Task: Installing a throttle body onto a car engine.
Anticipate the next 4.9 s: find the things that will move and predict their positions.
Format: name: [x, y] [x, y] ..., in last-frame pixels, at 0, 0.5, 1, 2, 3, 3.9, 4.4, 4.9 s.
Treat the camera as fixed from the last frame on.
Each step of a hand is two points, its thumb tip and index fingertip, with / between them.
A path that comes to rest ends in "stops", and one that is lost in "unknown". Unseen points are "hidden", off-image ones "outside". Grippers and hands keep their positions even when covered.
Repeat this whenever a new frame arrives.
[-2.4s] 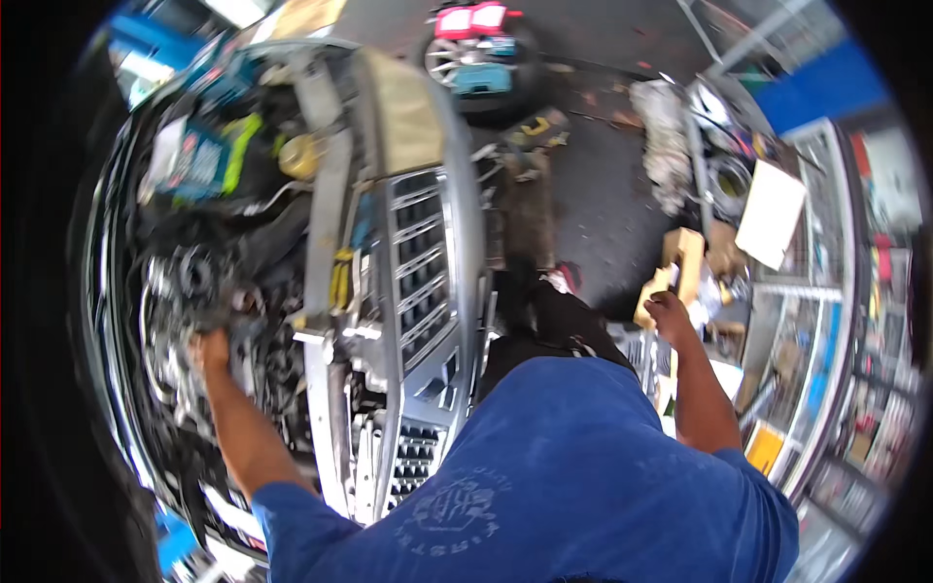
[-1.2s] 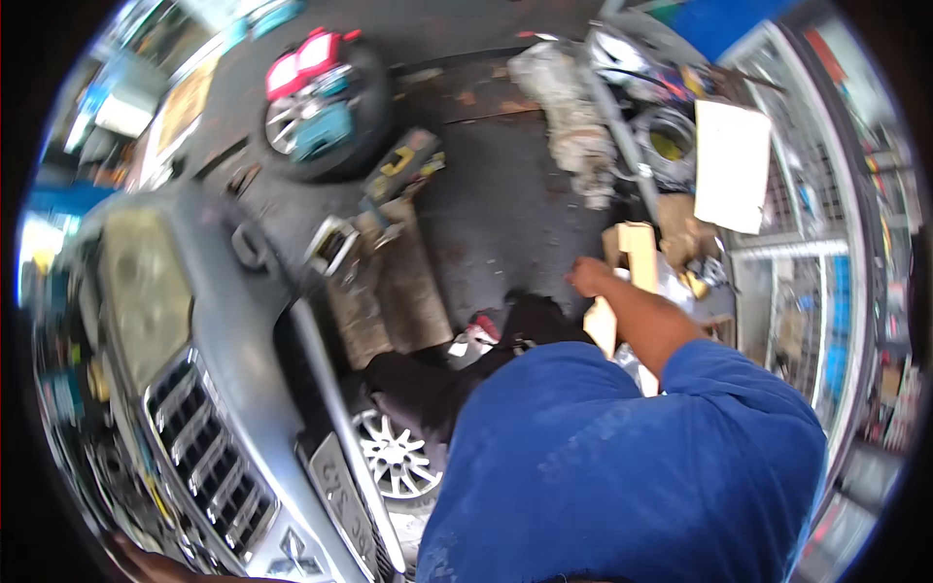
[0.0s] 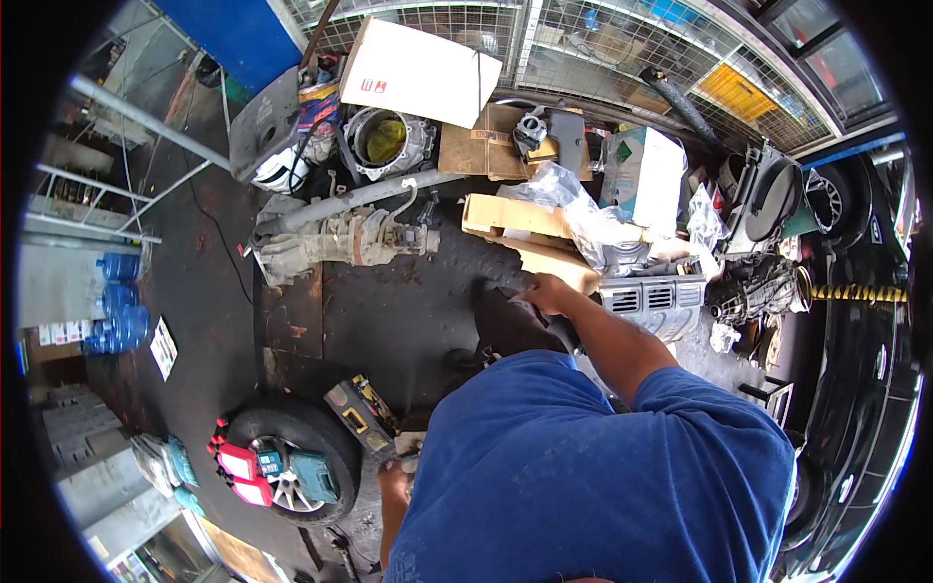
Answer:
grey metal throttle body: [531, 131] [531, 131] [535, 130] [505, 135] [381, 407] [583, 526] [586, 569] outside
left hand: [402, 460]/[400, 462] [403, 392]/[397, 394] [399, 404]/[400, 395] [410, 310]/[401, 316] [409, 427]/[366, 427] [588, 500]/[572, 509] [596, 535]/[585, 551] outside
right hand: [521, 299]/[529, 291] [521, 197]/[551, 194] [517, 139]/[558, 146] [534, 141]/[501, 148] [354, 357]/[373, 393] [584, 508]/[555, 526] [589, 556]/[559, 575] outside

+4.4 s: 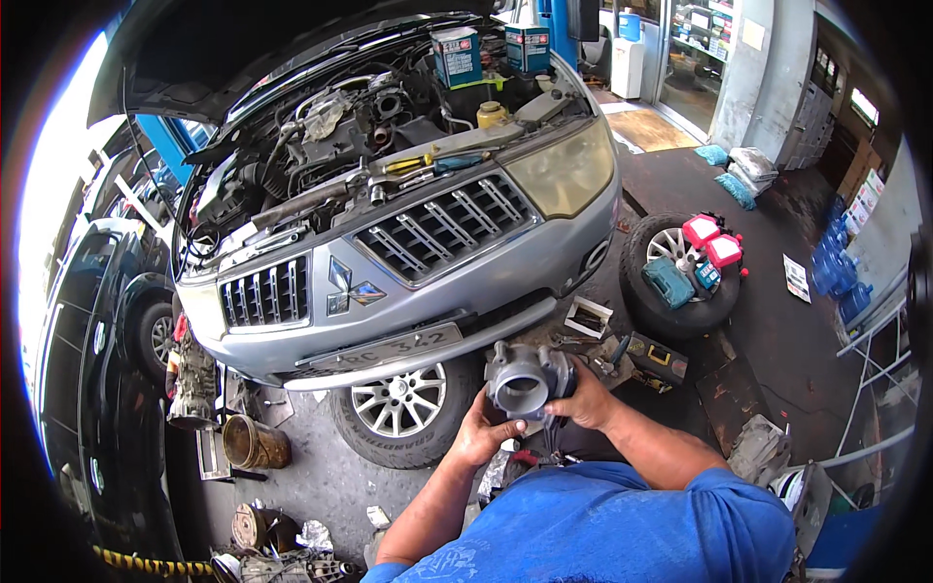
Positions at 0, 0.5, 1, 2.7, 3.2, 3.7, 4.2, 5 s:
grey metal throttle body: [526, 382] [531, 198] [492, 121] [482, 149] [489, 147] [560, 134] [553, 136] [550, 130]
left hand: [524, 421]/[499, 378] [474, 297]/[461, 268] [469, 192]/[454, 185] [409, 56]/[396, 53] [421, 53]/[408, 51] [413, 53]/[397, 46] [413, 52]/[392, 40] [411, 41]/[387, 32]
right hand: [544, 410]/[541, 357] [553, 226]/[550, 200] [510, 135]/[512, 130] [498, 143]/[504, 148] [502, 131]/[512, 143] [577, 119]/[570, 127] [570, 123]/[555, 131] [559, 107]/[554, 132]

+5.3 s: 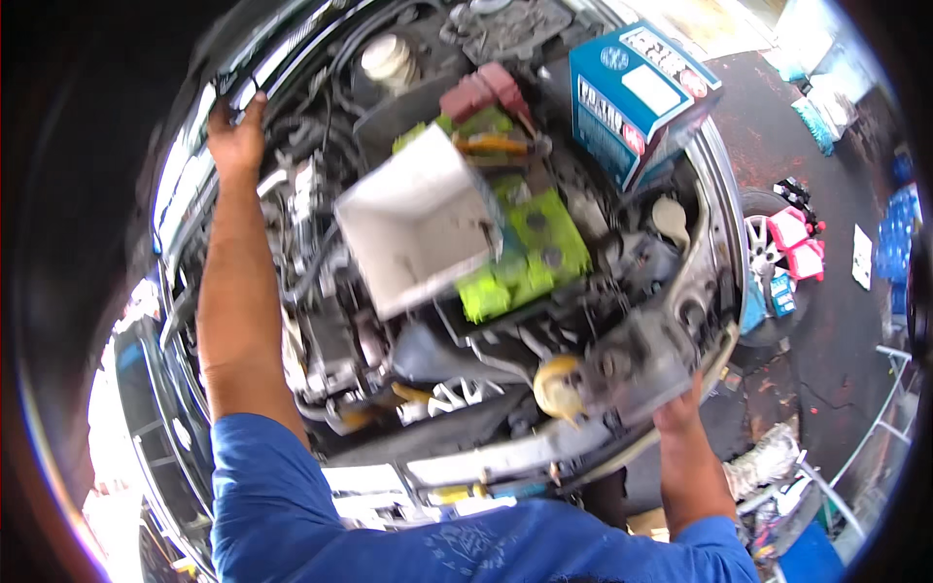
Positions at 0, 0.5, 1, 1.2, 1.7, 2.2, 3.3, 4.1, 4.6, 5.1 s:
grey metal throttle body: [639, 364] [543, 485] [488, 497] [492, 493] [505, 489] [454, 540] stops
metal ring gasket: [238, 96] [171, 403] [266, 509] [301, 510] [326, 498] [341, 485] [424, 500] [318, 512] [337, 521] [375, 545]
dirty beige and brown rag: hidden [286, 352] [286, 352] [286, 352] [286, 352] [286, 352] [232, 407] [346, 539] [344, 533] [371, 548]
left hand: [263, 92]/[225, 98] [170, 418]/[160, 393] [260, 523]/[259, 510] [285, 520]/[288, 508] [308, 508]/[311, 494] [316, 488]/[320, 475] [230, 404]/[236, 391] [314, 515]/[327, 506] [315, 513]/[332, 502] [360, 537]/[371, 530]
right hand: [662, 377]/[664, 325] [624, 424]/[624, 378] [553, 435]/[571, 400] [551, 433]/[570, 400] [558, 440]/[600, 397] [531, 469]/[570, 433] [419, 493]/[424, 492] [316, 519]/[328, 513] [328, 526]/[346, 527] [356, 539]/[366, 538]

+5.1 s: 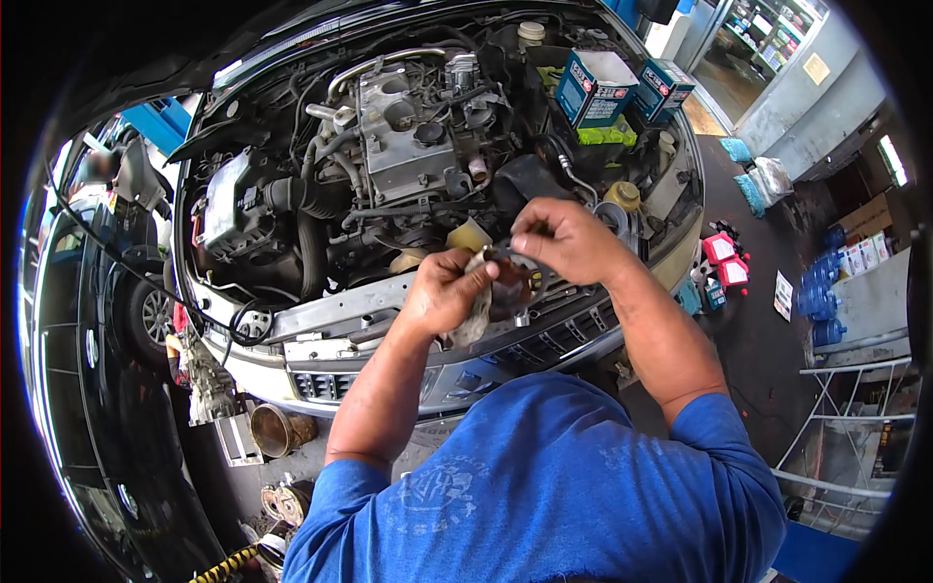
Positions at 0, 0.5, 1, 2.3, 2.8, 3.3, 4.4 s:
metal ring gasket: [512, 274] [547, 235] [524, 254] [508, 264] [514, 260] [525, 287] [512, 299]
dirty beige and brown rag: [487, 302] [490, 305] [517, 292] [510, 309] [512, 304] [507, 307] [491, 339]
left hand: [495, 264]/[496, 269] [473, 260]/[481, 256] [496, 240]/[510, 241] [507, 267]/[512, 276] [492, 253]/[505, 260] [504, 261]/[508, 262] [512, 301]/[518, 307]
right hand: [515, 236]/[523, 241] [564, 207]/[568, 225] [541, 225]/[544, 244] [512, 255]/[517, 256] [517, 240]/[527, 244] [526, 258]/[538, 264] [524, 281]/[530, 284]

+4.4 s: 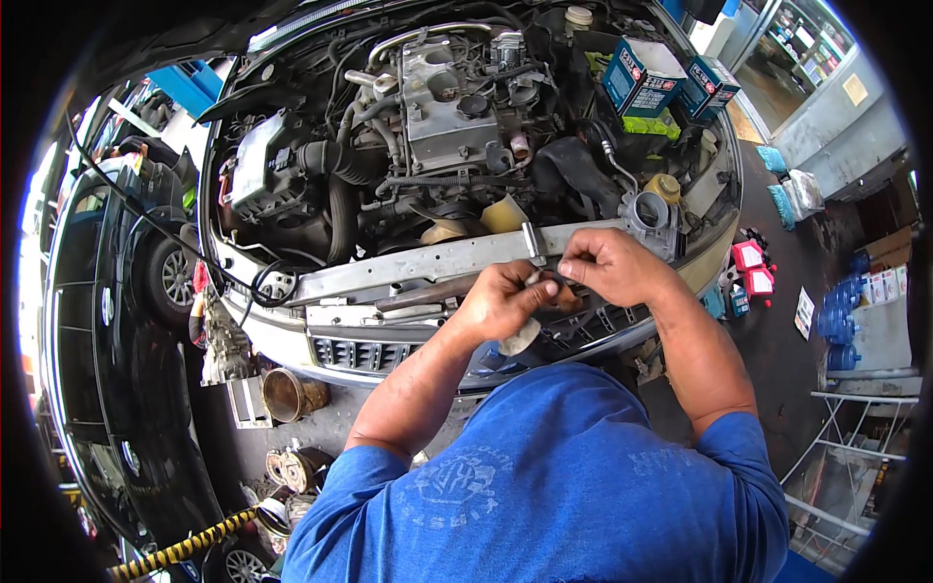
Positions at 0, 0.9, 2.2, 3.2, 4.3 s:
metal ring gasket: [551, 280] [556, 274] [554, 267] [618, 257] [693, 182]
dirty beige and brown rag: [531, 318] [508, 294] [297, 293] [328, 288] [328, 288]
left hand: [551, 282]/[556, 288] [489, 256]/[516, 256] [241, 300]/[255, 285] [595, 277]/[589, 268] [616, 141]/[605, 135]
right hand: [565, 263]/[571, 266] [575, 233]/[580, 243] [571, 232]/[566, 246] [638, 263]/[635, 259] [710, 179]/[705, 183]

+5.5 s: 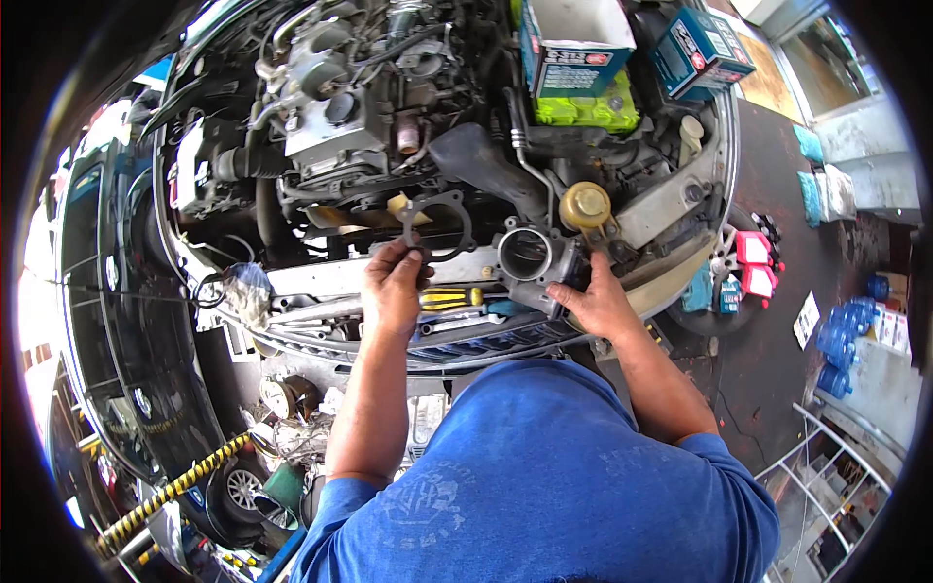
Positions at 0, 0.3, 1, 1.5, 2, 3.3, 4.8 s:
grey metal throttle body: [541, 264] [547, 272] [548, 334] [520, 320] [520, 318] [594, 254] [638, 238]
metal ring gasket: [436, 226] [413, 234] [439, 251] [472, 276] [465, 294] [558, 201] hidden
left hand: [415, 250]/[419, 238] [388, 255]/[386, 241] [400, 257]/[404, 233] [440, 282]/[450, 262] [452, 294]/[462, 263] [534, 201]/[532, 174] unknown
right hand: [553, 289]/[586, 252] [559, 290]/[571, 255] [594, 351]/[560, 266] [567, 358]/[545, 267] [568, 358]/[543, 266] [640, 273]/[615, 205] [679, 233]/[648, 194]

